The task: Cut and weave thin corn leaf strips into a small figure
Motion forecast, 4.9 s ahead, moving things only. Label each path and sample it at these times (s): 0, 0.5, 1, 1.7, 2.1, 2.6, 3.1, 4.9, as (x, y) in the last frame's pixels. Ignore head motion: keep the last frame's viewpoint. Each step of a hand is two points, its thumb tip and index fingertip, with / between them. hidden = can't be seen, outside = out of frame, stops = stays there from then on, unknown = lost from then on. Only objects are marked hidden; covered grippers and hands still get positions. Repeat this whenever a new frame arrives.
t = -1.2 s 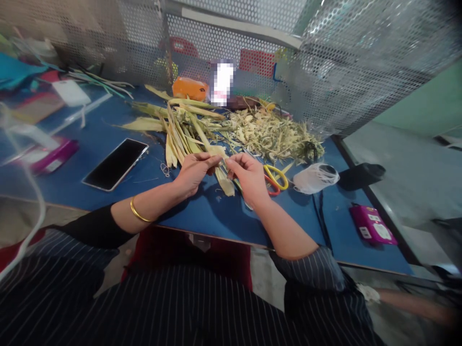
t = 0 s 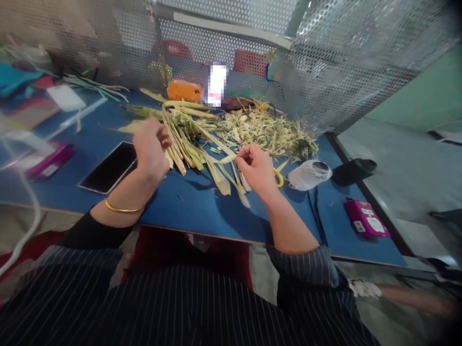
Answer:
red and yellow scissors: (277, 177) (277, 177) (277, 177) (256, 170) (260, 157) (254, 158) (254, 159) (245, 173)
long pale corn leaf: (222, 159) (235, 155) (235, 157) (239, 144) (233, 131) (227, 128) (231, 134) hidden
left hand: (161, 121)/(159, 117) (230, 160)/(229, 167) (236, 157)/(235, 167) (236, 141)/(238, 148) (229, 133)/(232, 139) (224, 129)/(228, 133) (229, 134)/(233, 140) unknown
right hand: (238, 161)/(238, 160) (241, 158)/(237, 157) (241, 156)/(240, 155) (261, 176)/(263, 166) (254, 159)/(253, 149) (244, 159)/(245, 155) (241, 158)/(241, 157) (240, 157)/(236, 159)

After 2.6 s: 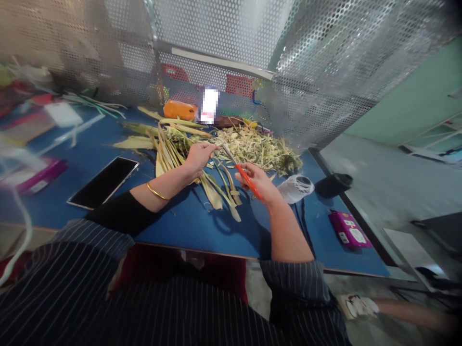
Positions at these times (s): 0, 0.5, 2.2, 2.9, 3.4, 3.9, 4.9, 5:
red and yellow scissors: (243, 175) (242, 176) (234, 189) (251, 194) stops
long pale corn leaf: (218, 147) (221, 152) hidden (123, 170) stops
right hand: (234, 175)/(236, 171) (232, 174)/(232, 172) (230, 173)/(227, 175) (225, 181)/(225, 177) (229, 194)/(228, 195) (247, 176)/(243, 172) (213, 191)/(218, 191) (215, 192)/(217, 193)

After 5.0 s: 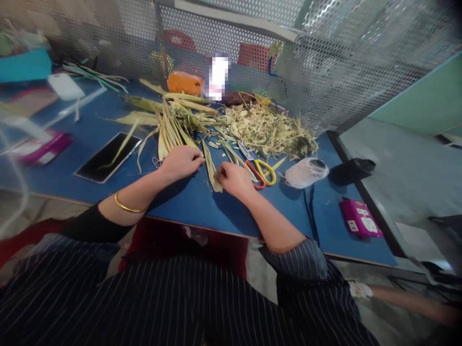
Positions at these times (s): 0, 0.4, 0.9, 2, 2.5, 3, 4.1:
red and yellow scissors: (258, 169) (258, 169) (258, 169) (258, 168) (250, 159) (267, 150) (265, 153)
wide tapered corn leaf: (212, 173) (210, 159) (201, 148) (262, 114) (232, 138) (230, 133) (234, 115)
left hand: (204, 159)/(199, 169) (221, 161)/(214, 163) (214, 154)/(209, 157) (247, 127)/(241, 133) (240, 136)/(240, 138) (240, 134)/(237, 135) (237, 119)/(236, 122)
right hand: (219, 173)/(221, 174) (222, 163)/(225, 166) (216, 167)/(217, 168) (257, 160)/(260, 156) (256, 170)/(258, 155) (264, 156)/(274, 140) (253, 152)/(254, 146)

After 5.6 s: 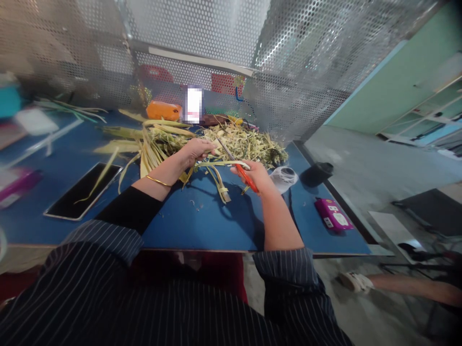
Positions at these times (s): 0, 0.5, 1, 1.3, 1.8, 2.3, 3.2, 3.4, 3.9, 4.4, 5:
red and yellow scissors: (240, 171) (235, 179) (241, 185) stops
wide tapered corn leaf: (201, 158) (201, 156) (223, 178) (224, 183) (225, 183) (225, 181) (229, 163) (231, 164) (267, 158) (252, 155) (227, 164)
left hand: (218, 147)/(214, 150) (218, 140)/(218, 139) (238, 161)/(235, 161) (238, 155)/(235, 160) (236, 160)/(236, 163) (237, 157)/(236, 162) (225, 147)/(223, 156) (213, 141)/(212, 148) (195, 117)/(190, 125) unknown
right hand: (231, 169)/(234, 169) (238, 180)/(240, 175) (241, 156)/(242, 160) (236, 160)/(238, 162) (237, 160)/(242, 163) (238, 159)/(241, 161) (246, 157)/(252, 156) (254, 162)/(260, 162) (336, 153)/(325, 159) (284, 149)/(280, 153) (239, 162)/(243, 163)

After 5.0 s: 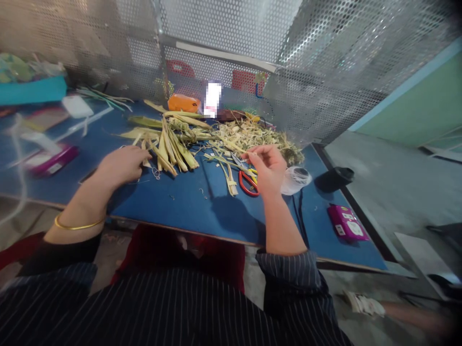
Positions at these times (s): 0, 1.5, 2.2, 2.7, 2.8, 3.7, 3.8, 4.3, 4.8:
wide tapered corn leaf: (239, 156) (207, 153) (215, 156) (213, 152) (213, 152) (211, 151) (208, 152) (203, 143) (204, 145)
left hand: (143, 166)/(153, 164) (218, 160)/(213, 164) (225, 169)/(224, 169) (222, 165)/(219, 167) (223, 164)/(219, 167) (222, 161)/(224, 167) (216, 157)/(218, 163) (210, 159)/(209, 160) (212, 159)/(210, 163)
right hand: (251, 154)/(254, 156) (254, 173)/(253, 174) (226, 167)/(229, 171) (222, 172)/(224, 174) (222, 172)/(224, 174) (215, 174)/(219, 185) (218, 177)/(223, 186) (237, 181)/(234, 181) (246, 166)/(250, 164)

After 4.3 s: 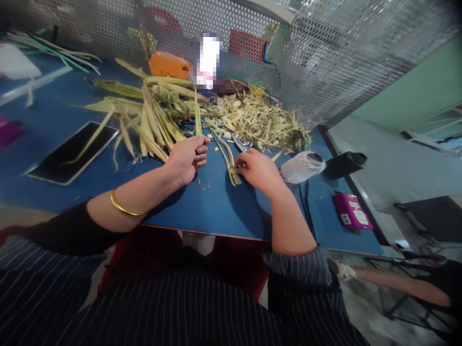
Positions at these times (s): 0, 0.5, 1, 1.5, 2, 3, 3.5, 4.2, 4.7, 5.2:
wide tapered corn leaf: (198, 120) (200, 122) (209, 133) (222, 141) (210, 126) (218, 141) (229, 144) (245, 150) (236, 145) (234, 150)
thin corn leaf strip: (228, 165) (228, 165) (228, 165) (227, 166) (227, 166) (224, 154) hidden hidden hidden hidden
pale narrow corn leaf strip: (233, 165) (233, 165) (239, 140) (230, 141) (218, 125) (224, 141) hidden hidden hidden hidden
left hand: (207, 142)/(206, 143) (209, 141)/(208, 147) (217, 149)/(224, 155) (225, 157)/(232, 161) (217, 145)/(216, 154) (225, 158)/(226, 162) (226, 151)/(223, 166) (230, 158)/(227, 174) (212, 151)/(207, 164) (224, 141)/(229, 145)
right hand: (240, 169)/(236, 168) (251, 151)/(254, 148) (241, 147)/(241, 153) (230, 154)/(230, 157) (225, 163)/(230, 165) (223, 157)/(226, 159) (224, 157)/(229, 157) (245, 141)/(245, 150) (259, 135)/(259, 142) (231, 148)/(233, 151)

